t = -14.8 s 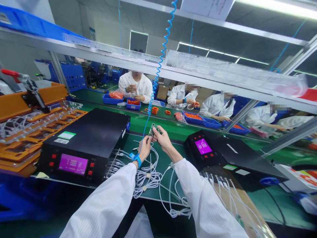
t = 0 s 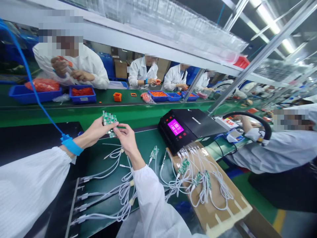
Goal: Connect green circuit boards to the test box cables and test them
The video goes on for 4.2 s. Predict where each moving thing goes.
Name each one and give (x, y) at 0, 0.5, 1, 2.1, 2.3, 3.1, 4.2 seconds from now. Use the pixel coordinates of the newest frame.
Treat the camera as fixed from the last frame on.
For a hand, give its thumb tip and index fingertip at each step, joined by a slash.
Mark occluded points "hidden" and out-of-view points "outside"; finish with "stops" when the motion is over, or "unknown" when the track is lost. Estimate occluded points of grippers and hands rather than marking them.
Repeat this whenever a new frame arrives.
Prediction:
left hand: (123, 124)/(116, 121) (112, 120)/(109, 120) (113, 121)/(105, 121) (114, 117)/(107, 121) (114, 117)/(107, 119) (117, 119)/(111, 119) unknown
right hand: (114, 127)/(117, 126) (123, 132)/(125, 129) (120, 134)/(119, 135) (120, 130)/(119, 134) (121, 130)/(120, 134) (123, 130)/(121, 133) (115, 137)/(115, 136)

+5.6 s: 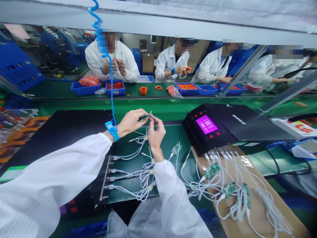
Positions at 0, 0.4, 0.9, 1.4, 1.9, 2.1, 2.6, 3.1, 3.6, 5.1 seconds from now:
bunch of green circuit boards: (145, 117) (143, 114) (143, 116) (143, 118) (141, 121) (141, 121) (142, 122) (141, 123) (133, 117) (132, 120)
left hand: (148, 119)/(150, 118) (152, 116)/(149, 117) (153, 118)/(152, 114) (154, 124)/(152, 119) (153, 126)/(150, 123) (152, 126)/(150, 123) (153, 128)/(146, 126) (152, 128)/(145, 126) (140, 112)/(138, 114) (139, 115)/(136, 116)
right hand: (152, 119)/(151, 117) (155, 119)/(152, 116) (154, 121)/(151, 119) (153, 124)/(150, 123) (150, 127)/(151, 125) (151, 127)/(151, 127) (152, 127)/(150, 127) (151, 127)/(150, 127) (144, 122)/(145, 122) (144, 139)/(149, 141)

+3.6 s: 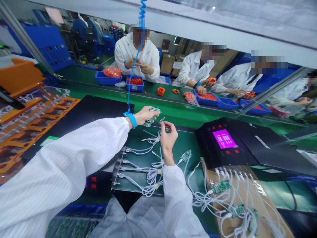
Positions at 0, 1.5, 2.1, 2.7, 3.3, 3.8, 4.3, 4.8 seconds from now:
bunch of green circuit boards: (153, 114) (151, 117) (153, 119) (155, 119) (157, 119) (159, 117) stops
left hand: (160, 112)/(158, 113) (158, 114)/(156, 114) (161, 118)/(158, 117) (164, 120)/(160, 116) (163, 117)/(161, 116) (167, 114)/(162, 115) (167, 115)/(163, 116) (168, 116)/(162, 118)
right hand: (163, 122)/(162, 122) (159, 138)/(163, 141) (167, 137)/(165, 138) (169, 133)/(167, 134) (172, 131)/(169, 134) (175, 129)/(170, 137) stops

